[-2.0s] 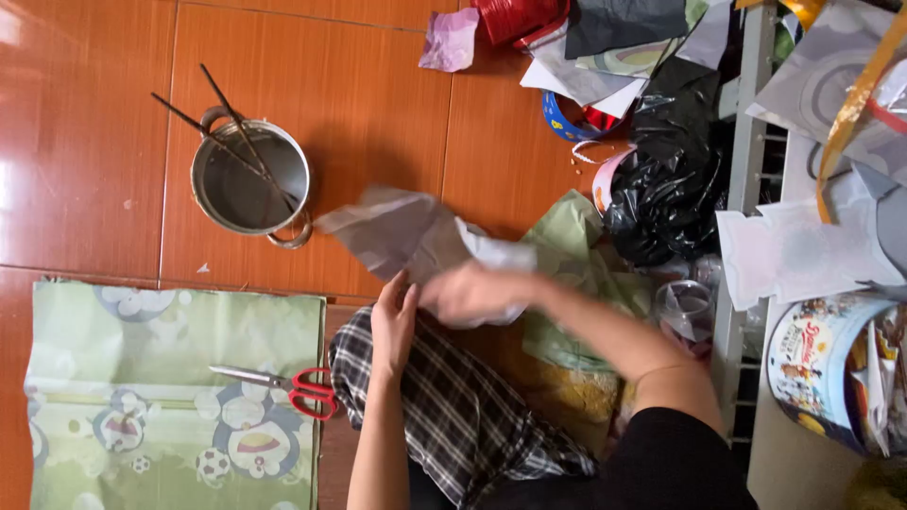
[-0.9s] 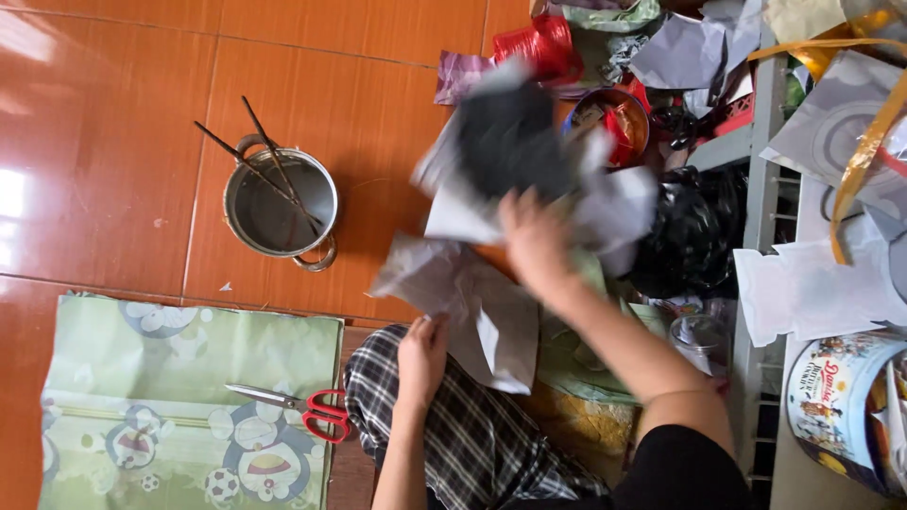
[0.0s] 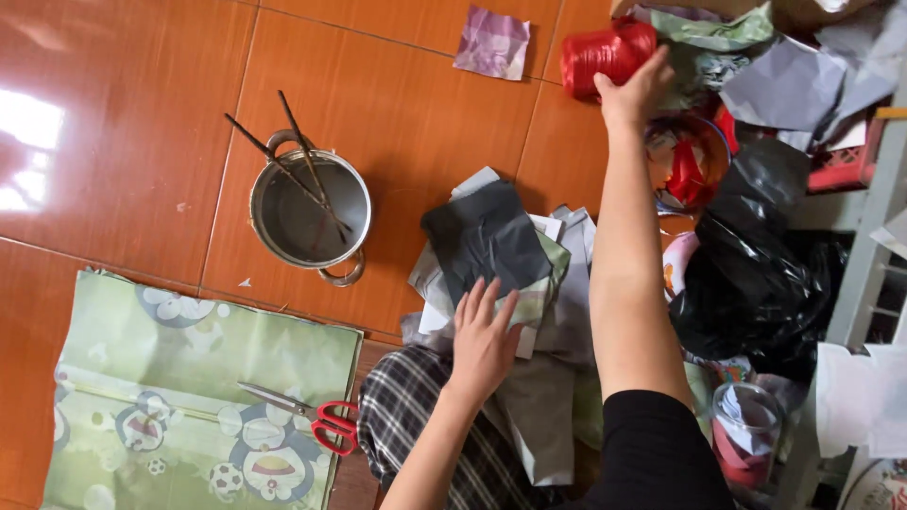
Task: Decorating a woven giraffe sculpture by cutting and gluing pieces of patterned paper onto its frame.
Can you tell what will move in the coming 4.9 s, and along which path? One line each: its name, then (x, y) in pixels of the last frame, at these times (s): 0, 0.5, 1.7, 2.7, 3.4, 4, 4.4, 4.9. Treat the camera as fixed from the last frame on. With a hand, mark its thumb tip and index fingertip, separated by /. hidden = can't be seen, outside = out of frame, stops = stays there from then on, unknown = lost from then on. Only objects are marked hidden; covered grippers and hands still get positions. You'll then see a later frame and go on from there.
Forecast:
spool of red ribbon: (607, 58) (570, 70) (465, 129) stops
bunch of green and purple paper scraps: (704, 42) (704, 42) (504, 269) (425, 329) stops
grey paper piece: (784, 88) (784, 88) (784, 88) (513, 325) (512, 341) stops
purple patterned paper scrap: hidden hidden (850, 35) (850, 35) (625, 165) (525, 287) stops
crumpled green patterned paper: (669, 410) (669, 410) (669, 410) (669, 410) (669, 410) (669, 410) (669, 410) (730, 392)
left hand: (518, 326)/(515, 291) (520, 335)/(515, 298) (499, 323)/(495, 317) (496, 349)/(481, 353) (499, 294)/(494, 288) (505, 378)/(505, 362) (491, 464)/(496, 443) (484, 484)/(479, 460)
right hand: (601, 74)/(667, 41) (565, 117)/(568, 111) (500, 345)/(507, 347) (539, 304)/(526, 292) (646, 185)/(640, 186) (517, 322)/(512, 305) (621, 392)/(624, 327) (726, 365)/(727, 335)

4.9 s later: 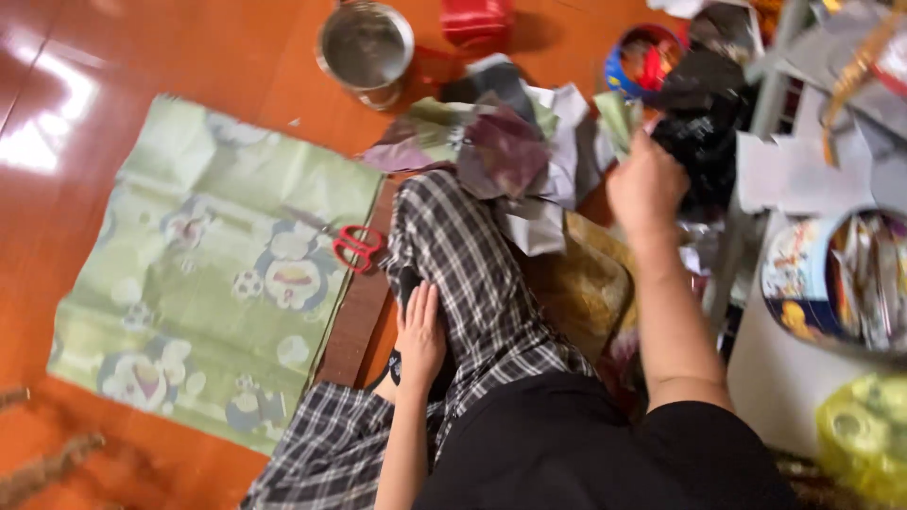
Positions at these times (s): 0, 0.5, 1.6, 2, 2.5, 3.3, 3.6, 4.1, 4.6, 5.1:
large green cartoon-print paper: (215, 272) (215, 272) (215, 272) (215, 272) (215, 272) (242, 292) (245, 252) (270, 245) (249, 263) (265, 258)
red-handled scissors: (337, 235) (337, 235) (373, 246) (376, 237) (354, 241) (354, 148) (348, 141) stops
crumpled green patterned paper: (618, 125) (531, 143) stops
left hand: (439, 319)/(435, 284) (411, 349)/(413, 327) (285, 437)/(285, 440) (267, 440)/(267, 434) (267, 449)/(271, 434) (232, 445)/(218, 438) (293, 304)/(274, 303) (287, 363)/(256, 374) (287, 356)/(279, 359) (259, 376)/(229, 383)
right hand: (633, 166)/(633, 145) (461, 200)/(449, 186) (382, 267)/(371, 249) (389, 254)/(370, 235) (368, 249)/(360, 241) (348, 175)/(343, 162) (340, 188)/(342, 170) (341, 195)/(352, 179) (287, 209)/(287, 197) (282, 293)/(278, 281)

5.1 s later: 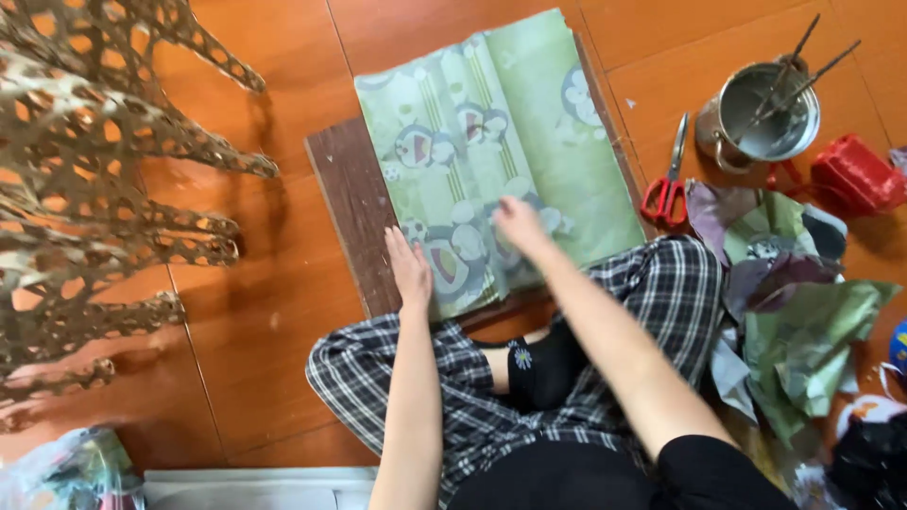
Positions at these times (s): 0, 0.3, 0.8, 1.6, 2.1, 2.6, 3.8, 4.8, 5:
large green cartoon-print paper: (496, 170) (495, 154) (496, 153) (502, 165) (501, 167) (495, 171) (442, 176) (884, 55) outside
left hand: (416, 244)/(395, 224) (426, 238)/(400, 221) (450, 238)/(432, 213) (433, 154)/(409, 129) (451, 219)/(428, 196) (448, 220)/(424, 196) (422, 200)/(414, 201) (671, 248)/(701, 223) (627, 303)/(648, 285)
right hand: (497, 213)/(499, 200) (449, 218)/(464, 221) (487, 207)/(490, 179) (461, 254)/(455, 226) (482, 225)/(477, 218) (591, 170)/(612, 162) (403, 266)/(419, 221) (843, 182)/(839, 216) outside

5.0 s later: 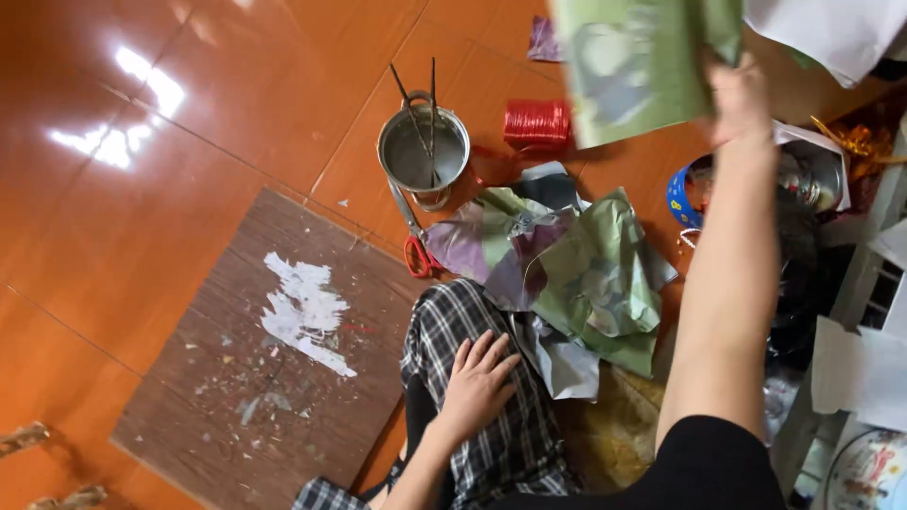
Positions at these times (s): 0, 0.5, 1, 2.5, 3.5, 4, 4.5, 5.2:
large green cartoon-print paper: (645, 42) (642, 100) stops
spool of red ribbon: (537, 123) (537, 123) (539, 102) outside outside outside outside (340, 430)
left hand: (513, 384)/(516, 353) (519, 367)/(517, 335) (519, 373)/(519, 345) (418, 478)/(385, 455) (367, 475)/(344, 450) outside/(295, 470) (309, 474)/(283, 467) (361, 444)/(326, 427)
right hand: (709, 55)/(715, 49) (675, 107)/(686, 111) (557, 120)/(565, 116) (339, 391)/(341, 399) (356, 485)/(345, 497) (338, 467)/(301, 461) (338, 482)/(313, 503) (360, 423)/(354, 424)

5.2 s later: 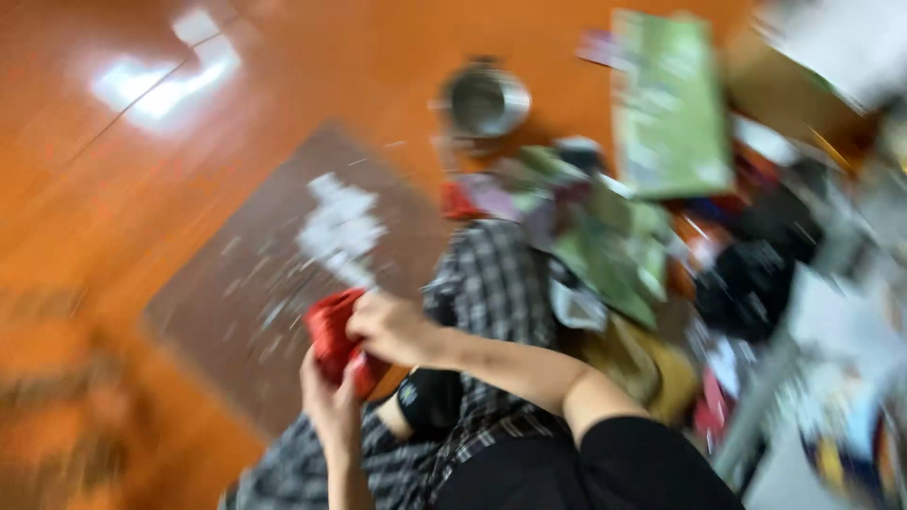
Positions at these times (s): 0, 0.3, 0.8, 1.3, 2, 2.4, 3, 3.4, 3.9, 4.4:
metal glue pot: (482, 103) (482, 103) (482, 103) (482, 103) (482, 103) (482, 103) (482, 103) (482, 103) (514, 133) (448, 132)
pair of dark glue sticks: (488, 80) (488, 80) (488, 80) (488, 80) (488, 80) (488, 80) (488, 80) (488, 80) (488, 80) (433, 76)
spool of red ribbon: (344, 340) (356, 313) (394, 280) outside outside hidden hidden hidden hidden hidden
crumpled green patterned paper: (612, 248) (612, 248) (612, 248) (612, 248) (612, 248) (612, 248) (719, 255) (419, 264) (330, 349) (331, 354)
left hand: (356, 364)/(324, 342) (357, 333)/(339, 321) (403, 306)/(383, 286) (496, 342)/(496, 312) (468, 344)/(480, 320) (456, 340)/(463, 322) (458, 343)/(459, 322) (383, 305)/(360, 286) (331, 390)/(316, 389) (311, 387)/(312, 390)
right hand: (364, 339)/(359, 337) (367, 316)/(369, 317) (408, 289)/(432, 234) outside (596, 295)/(616, 245) (552, 247)/(567, 238) (672, 226)/(700, 188) (394, 316)/(387, 298) (520, 169)/(519, 177) (469, 181)/(472, 173)

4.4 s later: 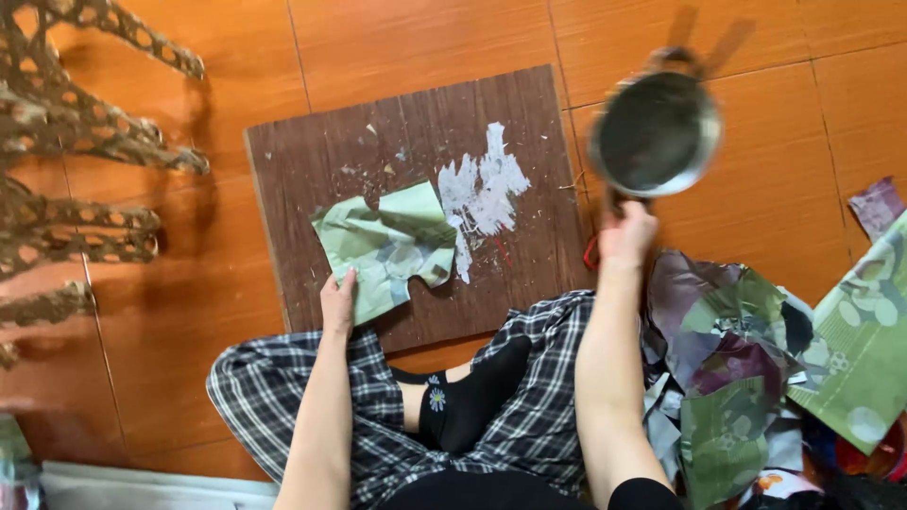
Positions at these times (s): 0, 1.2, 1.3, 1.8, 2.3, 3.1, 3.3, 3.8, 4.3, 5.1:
metal glue pot: (653, 135) (536, 119) (536, 119) (536, 119) (538, 112) (540, 105) stops
pair of dark glue sticks: (694, 64) (528, 65) (531, 58) (569, 108) (584, 125) (563, 113) (547, 136) (556, 119) (568, 118) (558, 168)
crumpled green patterned paper: (387, 248) (403, 237) (406, 237) (408, 232) (407, 234) (407, 230) (409, 226) (406, 223) stops
left hand: (354, 265)/(353, 267) (377, 259)/(375, 261) (379, 259)/(379, 262) (386, 255)/(383, 258) (384, 255)/(381, 256) (385, 252)/(380, 253) (387, 249)/(380, 248) (384, 245)/(378, 245) (386, 244)/(380, 244) (377, 260)/(359, 243)
right hand: (629, 196)/(637, 190) (505, 105)/(492, 90) (509, 78)/(500, 72) (584, 107)/(581, 109) (571, 170)/(571, 171) (591, 129)/(592, 140) (560, 154)/(557, 163) (559, 148)/(571, 130) (575, 150)/(581, 137) (561, 204)/(556, 189)

